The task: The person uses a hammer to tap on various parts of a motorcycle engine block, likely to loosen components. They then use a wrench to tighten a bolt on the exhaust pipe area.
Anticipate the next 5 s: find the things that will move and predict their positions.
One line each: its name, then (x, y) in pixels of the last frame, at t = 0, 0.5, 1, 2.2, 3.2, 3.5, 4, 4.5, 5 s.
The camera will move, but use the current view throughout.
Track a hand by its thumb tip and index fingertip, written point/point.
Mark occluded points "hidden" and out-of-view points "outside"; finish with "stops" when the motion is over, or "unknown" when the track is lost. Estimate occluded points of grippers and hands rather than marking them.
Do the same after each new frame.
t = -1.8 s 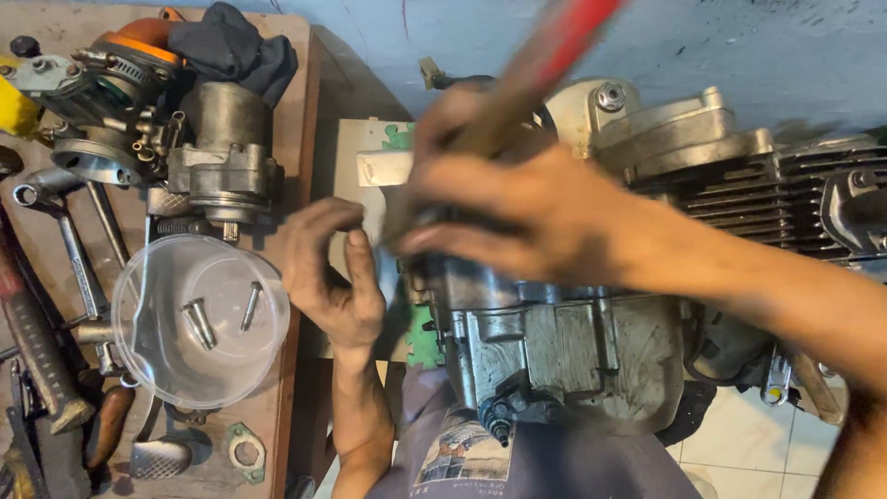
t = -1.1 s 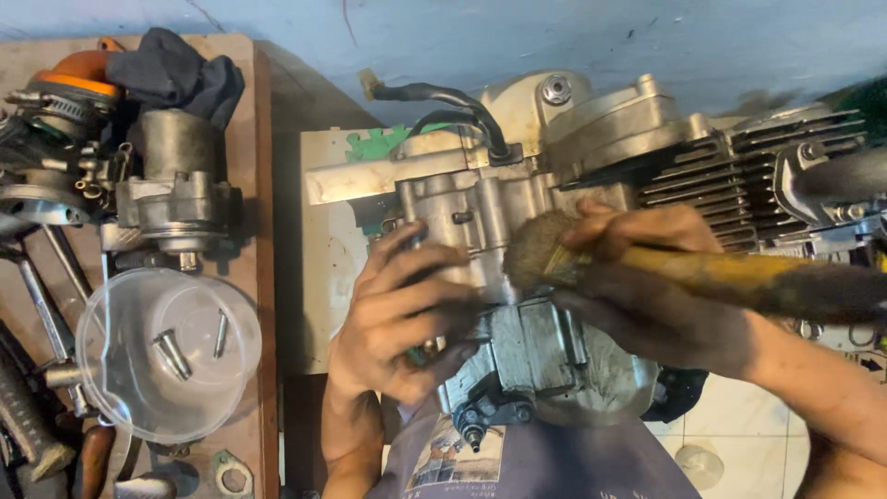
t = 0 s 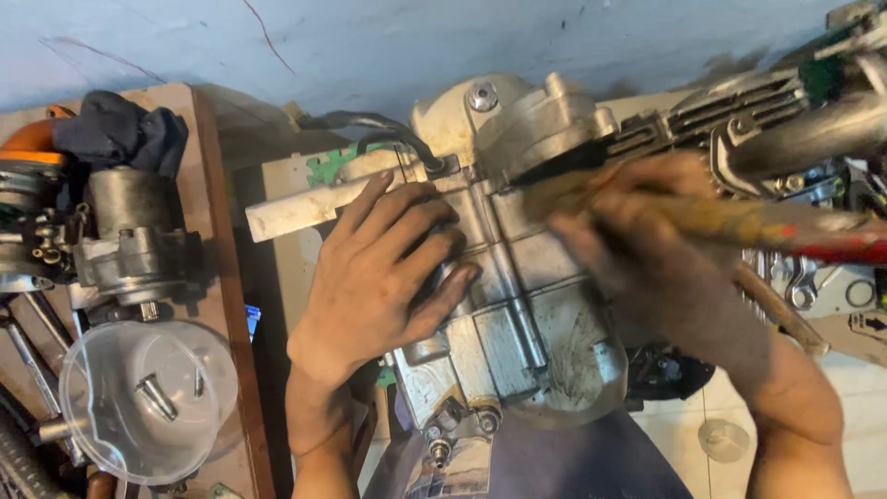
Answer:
yellow paintbrush with red-tipped handle: (693, 219) (714, 240) (734, 257) (731, 220) (752, 232) (715, 204) (714, 205) (809, 251) (753, 321)
left hand: (467, 269)/(450, 243) (525, 305)/(523, 252) (509, 312)/(486, 299) (484, 315)/(475, 273) (502, 326)/(493, 296) (509, 308)/(514, 254) (544, 304)/(542, 218) (560, 335)/(555, 296) (544, 365)/(533, 335)
right hand: (555, 232)/(592, 215) (590, 252)/(626, 222) (588, 293)/(612, 264) (606, 271)/(642, 203) (635, 263)/(668, 230) (574, 230)/(596, 198) (570, 210)/(601, 171) (705, 265)/(730, 229) (622, 321)/(618, 289)

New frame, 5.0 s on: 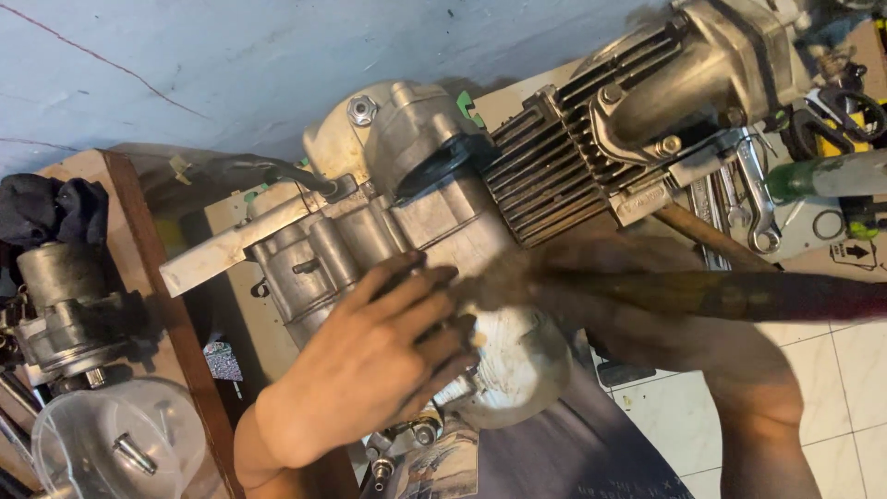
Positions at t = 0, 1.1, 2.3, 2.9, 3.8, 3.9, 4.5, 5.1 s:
yellow paintbrush with red-tipped handle: (665, 292) (579, 428) (545, 430) (471, 421) (322, 344) (322, 345) (412, 315) (313, 335)
left hand: (469, 364)/(459, 335) (437, 437)/(435, 376) (365, 429)/(352, 394) (318, 419)/(301, 396) (336, 431)/(314, 390) (330, 425)/(278, 383) (309, 438)/(287, 396) (317, 432)/(283, 413)
right hand: (547, 308)/(527, 278) (565, 402)/(513, 338) (481, 412)/(472, 362) (429, 420)/(380, 397) (340, 423)/(289, 410) (320, 421)/(243, 433) (387, 376)/(352, 345) (324, 439)/(288, 426)

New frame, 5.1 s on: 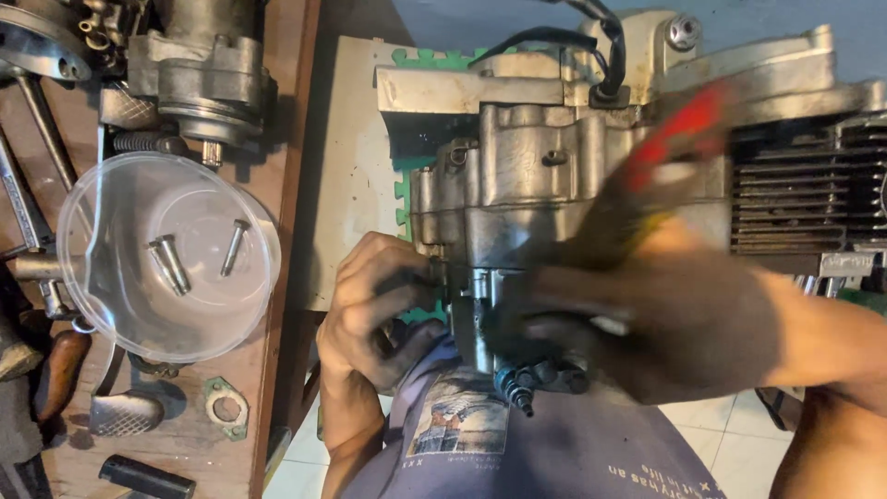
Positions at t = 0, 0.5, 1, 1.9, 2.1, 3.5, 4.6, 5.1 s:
yellow paintbrush with red-tipped handle: (603, 233) (693, 256) outside outside outside (843, 307) (811, 310) (811, 310)
left hand: (443, 335)/(421, 300) (472, 284)/(480, 258) (605, 244)/(635, 213) (694, 235)/(694, 212) (669, 221)/(749, 185) (847, 118)/outside (610, 88)/(669, 34) (585, 120)/(597, 102)
right hand: (544, 347)/(521, 317) (575, 346)/(564, 290) (757, 352)/(794, 332) outside (882, 318)/outside (830, 299)/(842, 280) (869, 317)/(869, 311) (827, 231)/(849, 219)

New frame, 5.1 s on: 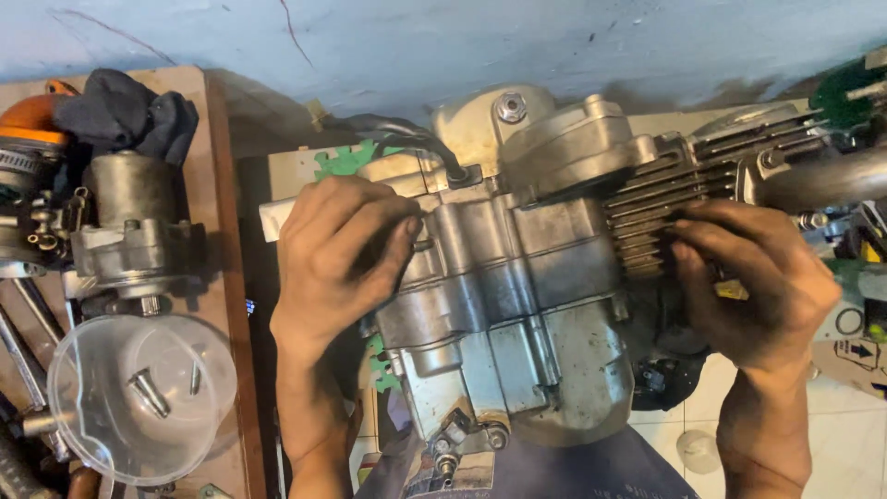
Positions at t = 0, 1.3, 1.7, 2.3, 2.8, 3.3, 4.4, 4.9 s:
yellow paintbrush with red-tipped handle: (730, 291) (761, 294) outside (521, 242) (193, 270) (200, 323) (214, 311) (231, 370)
left hand: (410, 221)/(408, 209) (640, 276)/(693, 270) (661, 304)/(742, 262) (497, 290)/(488, 246) (352, 267)/(239, 242) (328, 299)/(180, 328) (316, 280)/(205, 314) (327, 357)/(266, 345)
right hand: (677, 239)/(684, 229) (720, 288)/(773, 260) (743, 339)/(797, 314) (534, 283)/(540, 230) (517, 292)/(541, 280) (562, 272)/(575, 255) (484, 337)/(475, 301) (518, 322)/(496, 299)

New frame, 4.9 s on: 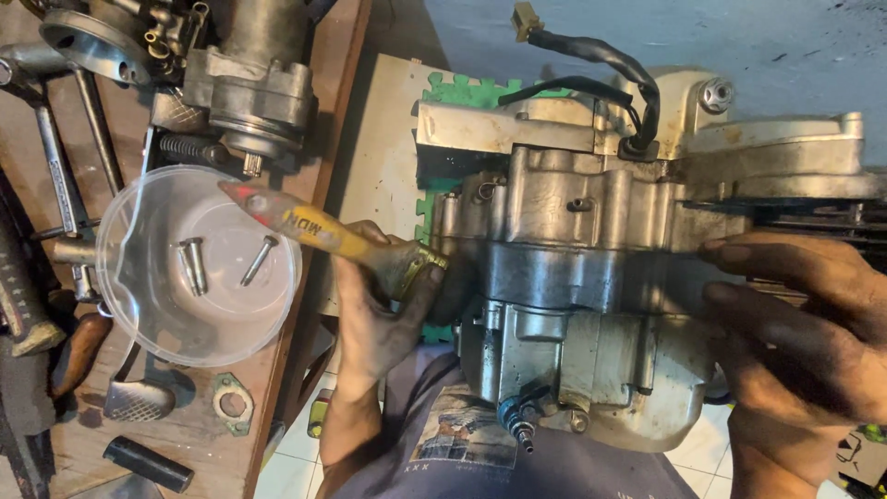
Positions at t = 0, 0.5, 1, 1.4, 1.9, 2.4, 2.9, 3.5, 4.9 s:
yellow paintbrush with red-tipped handle: (353, 245) (359, 272) (350, 201) (365, 312) (347, 295) (348, 252) (385, 342) (349, 353) (363, 347)
left hand: (432, 274)/(385, 235) (420, 264)/(392, 251) (429, 201)/(380, 184) (429, 315)/(404, 292) (421, 271)/(379, 258) (416, 255)/(393, 234) (447, 304)/(442, 291) (413, 310)/(377, 299) (414, 308)/(407, 304)
right hand: (699, 317)/(720, 284) (661, 313)/(672, 276) (653, 307)/(658, 268) (661, 303)/(673, 265) (660, 285)/(657, 248) (660, 296)/(655, 258) (642, 294)/(654, 262) (659, 316)/(658, 271) (645, 309)/(656, 277)

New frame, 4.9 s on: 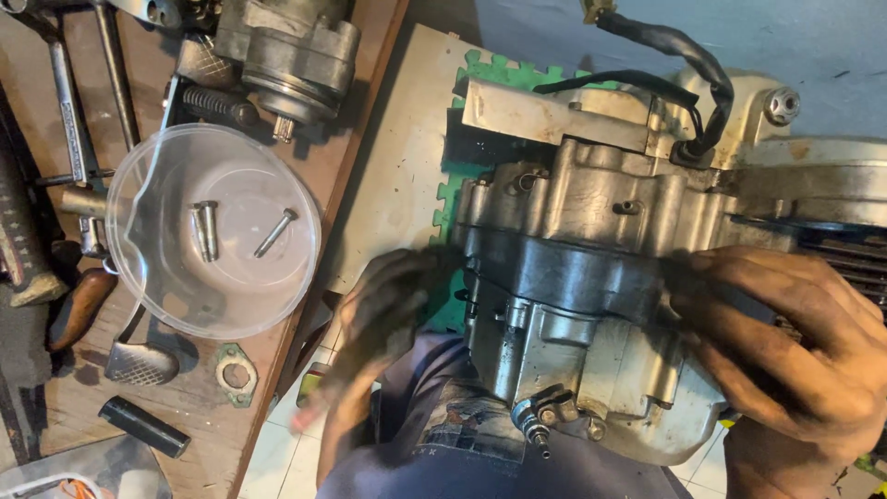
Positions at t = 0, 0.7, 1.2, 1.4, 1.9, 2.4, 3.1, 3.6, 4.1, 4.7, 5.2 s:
yellow paintbrush with red-tipped handle: (374, 333) (369, 286) (416, 209) (435, 221) (444, 216) (400, 150) (394, 165) (415, 265) outside outside outside
left hand: (429, 297)/(421, 293) (427, 246)/(415, 236) (466, 203)/(459, 176) (465, 192)/(447, 188) (474, 187)/(476, 159) (470, 169)/(453, 139) (473, 195)/(460, 164) (479, 206)/(423, 193) (800, 283)/(874, 277) (690, 279)/(709, 228) (708, 249)/(708, 217)
right hand: (677, 319)/(695, 287) (684, 333)/(705, 298) (698, 338)/(711, 307) (700, 354)/(711, 327) (704, 351)/(721, 314) (712, 357)/(727, 330) (710, 360)/(722, 332) (761, 386)/(786, 337) (864, 322)/outside (848, 358)/(864, 328) (871, 251)/outside

